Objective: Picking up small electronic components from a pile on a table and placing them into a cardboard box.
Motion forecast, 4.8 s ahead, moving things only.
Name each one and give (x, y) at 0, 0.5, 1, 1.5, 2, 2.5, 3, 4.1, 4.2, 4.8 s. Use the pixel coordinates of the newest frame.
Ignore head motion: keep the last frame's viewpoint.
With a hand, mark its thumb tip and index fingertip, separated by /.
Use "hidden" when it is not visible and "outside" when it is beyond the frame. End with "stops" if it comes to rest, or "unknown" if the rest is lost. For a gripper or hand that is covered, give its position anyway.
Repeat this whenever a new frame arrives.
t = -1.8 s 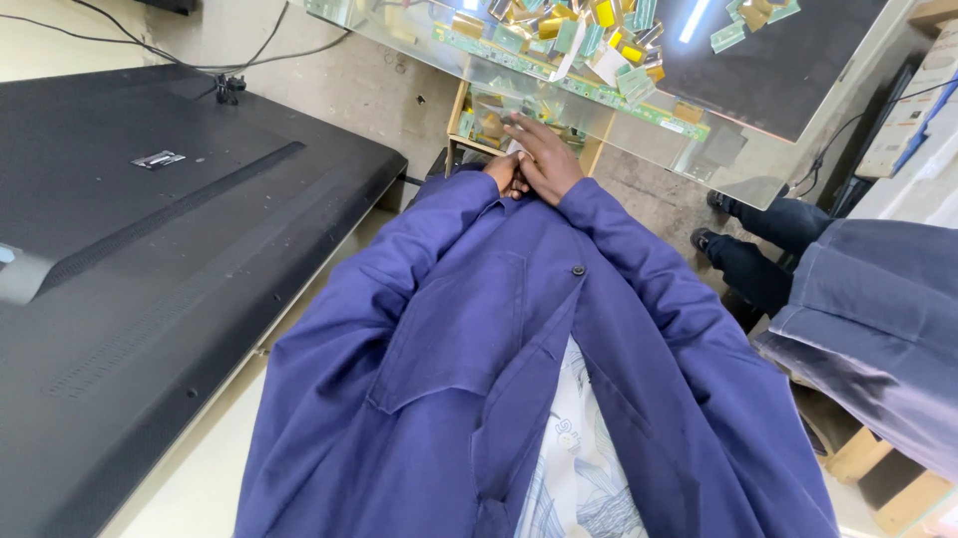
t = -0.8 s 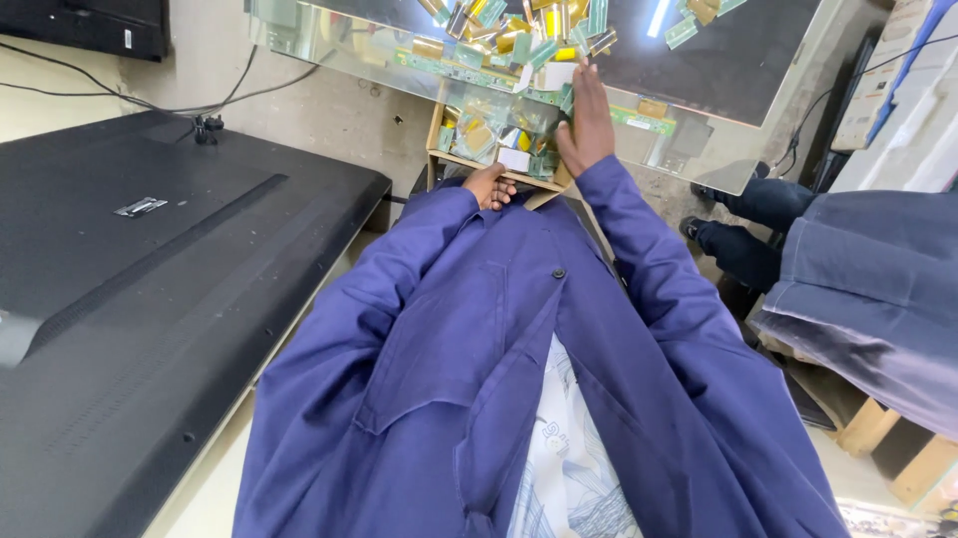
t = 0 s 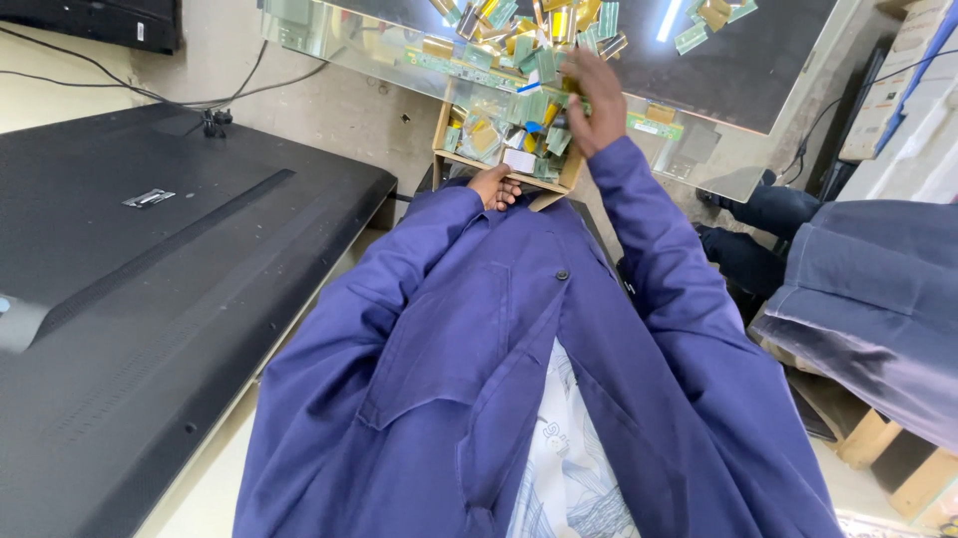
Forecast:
small cardboard box: (512, 138) (506, 136) (506, 137) (501, 135) (498, 135) (493, 135) (486, 133) (501, 135) stops
pile of green and gold electronic components: (542, 33) (522, 37) (525, 65) (498, 48) (493, 59) (502, 70) (504, 74) (515, 85) (520, 84) (529, 73)
left hand: (513, 166)/(519, 184) (510, 163)/(518, 180) (513, 165)/(519, 180) (506, 161)/(514, 178) (506, 161)/(513, 177) (502, 157)/(514, 175) (496, 148)/(509, 174) (507, 164)/(515, 181) stops
right hand: (572, 96)/(561, 65) (548, 66)/(532, 25) (511, 152)/(497, 129) (503, 39)/outside (495, 86)/(477, 62) (487, 134)/(469, 112) (482, 146)/(457, 119) (529, 126)/(528, 77) (518, 141)/(513, 94) (516, 167)/(517, 122)

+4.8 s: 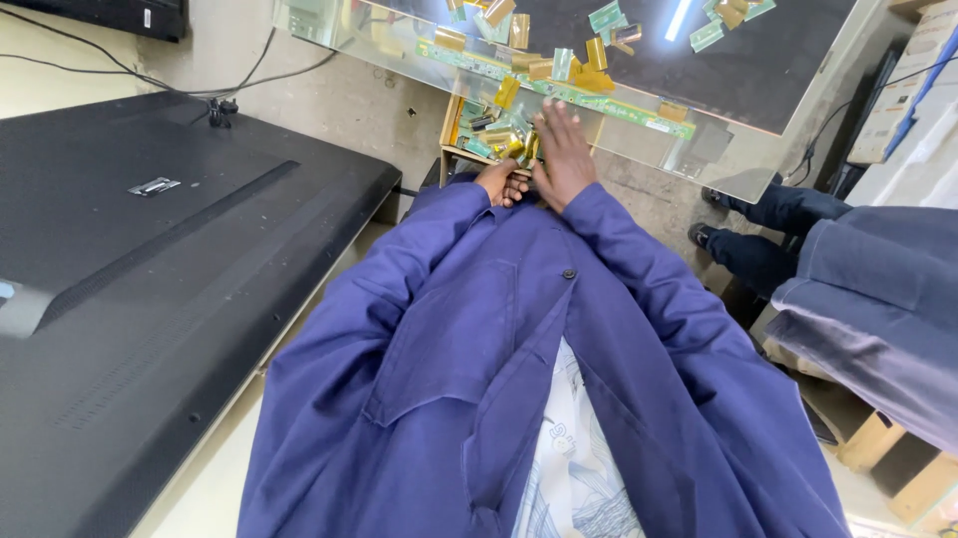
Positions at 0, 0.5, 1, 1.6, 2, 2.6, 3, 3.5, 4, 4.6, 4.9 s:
pile of green and gold electronic components: (548, 66) (556, 65) (555, 64) (529, 67) (533, 68) (522, 68) (510, 52) (505, 50) (513, 43) outside outside
right hand: (531, 161)/(534, 116) (572, 124)/(591, 76) (558, 126)/(560, 89) (557, 123)/(537, 71) (540, 159)/(509, 125) (522, 156)/(496, 114) (532, 134)/(509, 78) (526, 130)/(507, 73) (520, 156)/(488, 127) outside outside

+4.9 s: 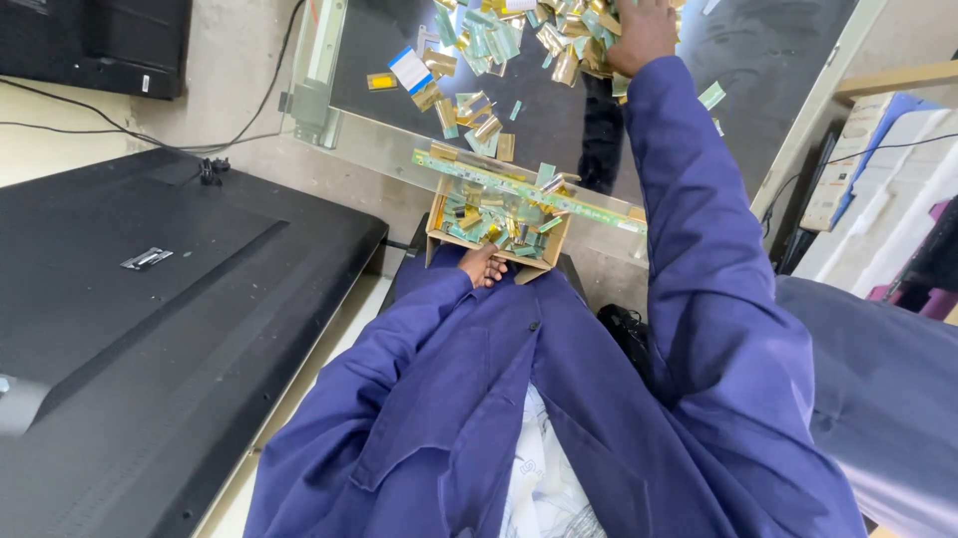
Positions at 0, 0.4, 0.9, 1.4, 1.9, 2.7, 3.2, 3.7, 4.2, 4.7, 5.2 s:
pile of green and gold electronic components: (539, 37) (528, 110) (516, 147) (514, 152) (502, 155) (517, 163) (497, 168) (495, 172) (491, 168) (488, 165) (497, 170)
right hand: (626, 46)/outside (567, 150)/(544, 93) (532, 221)/(496, 189) (541, 214)/(510, 180) (503, 203)/(483, 175) (582, 178)/(590, 126) (529, 234)/(510, 192) (535, 226)/(510, 191) (514, 243)/(487, 203) (490, 228)/(458, 200) (483, 268)/(457, 245)

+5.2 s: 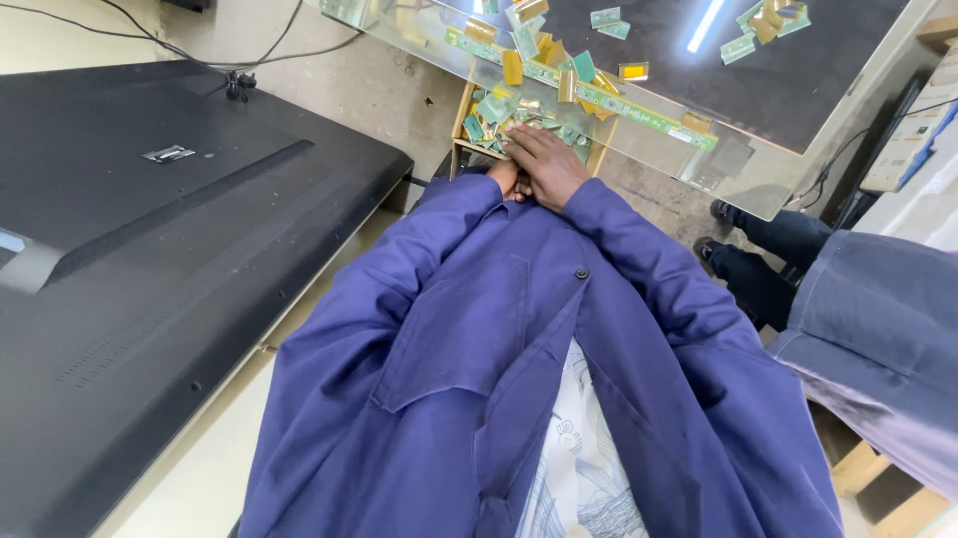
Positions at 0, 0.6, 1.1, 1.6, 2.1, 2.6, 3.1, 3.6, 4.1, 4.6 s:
pile of green and gold electronic components: (548, 63) (548, 63) (557, 59) (543, 47) (551, 47) outside (547, 13) (546, 24) (541, 18) (536, 14)
right hand: (526, 172)/(500, 143) (607, 131)/(596, 89) (585, 153)/(577, 102) (575, 115)/(576, 56) (546, 170)/(529, 127) (771, 62)/outside (607, 98)/(613, 62) (574, 136)/(571, 102) (574, 115)/(585, 75) (590, 124)/(591, 93)

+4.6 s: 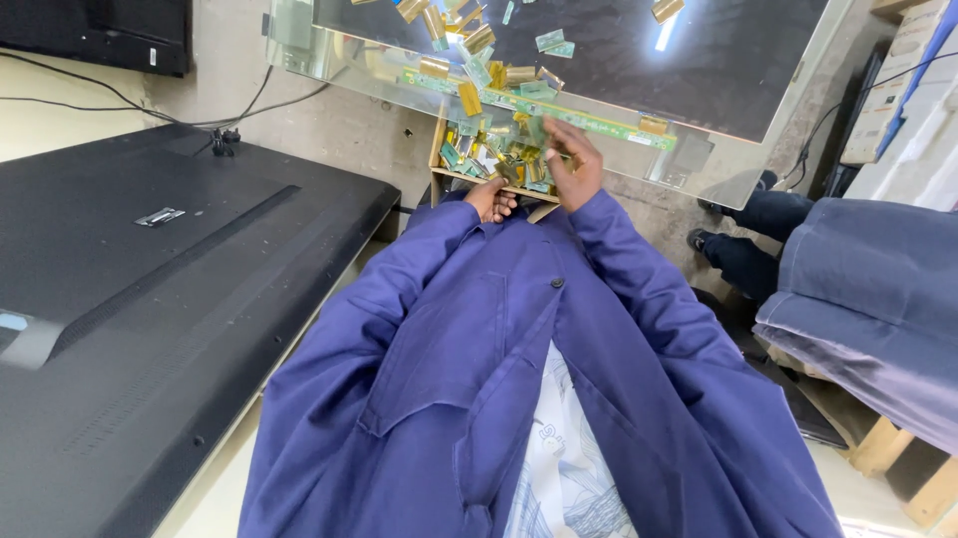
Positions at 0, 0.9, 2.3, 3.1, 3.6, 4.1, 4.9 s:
small cardboard box: (503, 149) (498, 144) (484, 155) (484, 150) (493, 157) (487, 152) (496, 156)
pile of green and gold electronic components: (479, 57) (480, 3) outside outside outside outside (502, 17)
left hand: (509, 177)/(515, 195) (503, 174)/(507, 192) (490, 181)/(499, 196) (488, 177)/(498, 192) (499, 182)/(508, 196) (492, 177)/(500, 193) (500, 182)/(509, 197)
right hand: (547, 149)/(543, 122) (562, 74)/(572, 25) (518, 3)/outside (406, 60)/(380, 30) (467, 137)/(443, 120) outside (468, 115)/(447, 101)

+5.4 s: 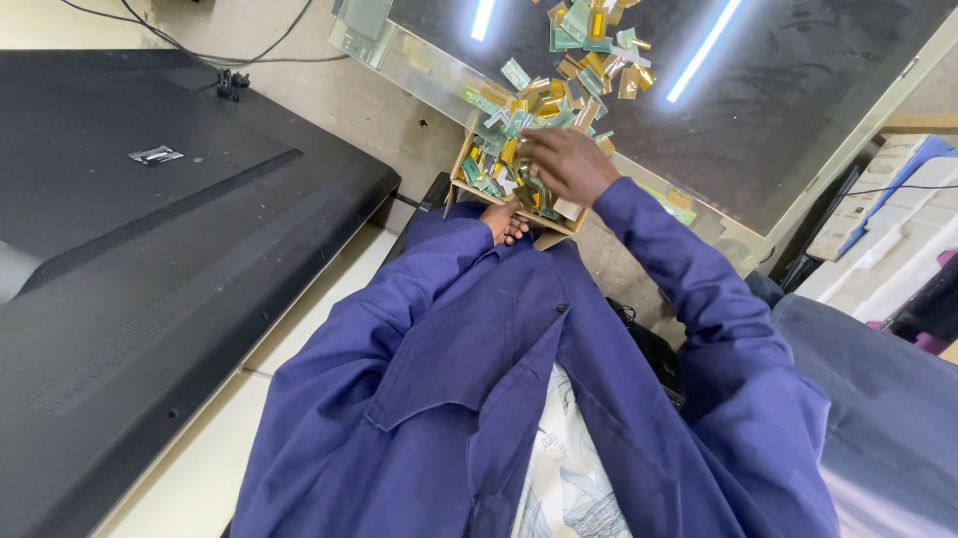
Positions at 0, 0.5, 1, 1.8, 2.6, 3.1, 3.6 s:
pile of green and gold electronic components: (584, 72) (588, 5) (603, 31) (575, 83) (566, 99) (591, 76) (588, 91)
right hand: (536, 161)/(521, 146) outside (538, 17)/outside (542, 136)/(539, 101) (588, 137)/(592, 107) outside outside

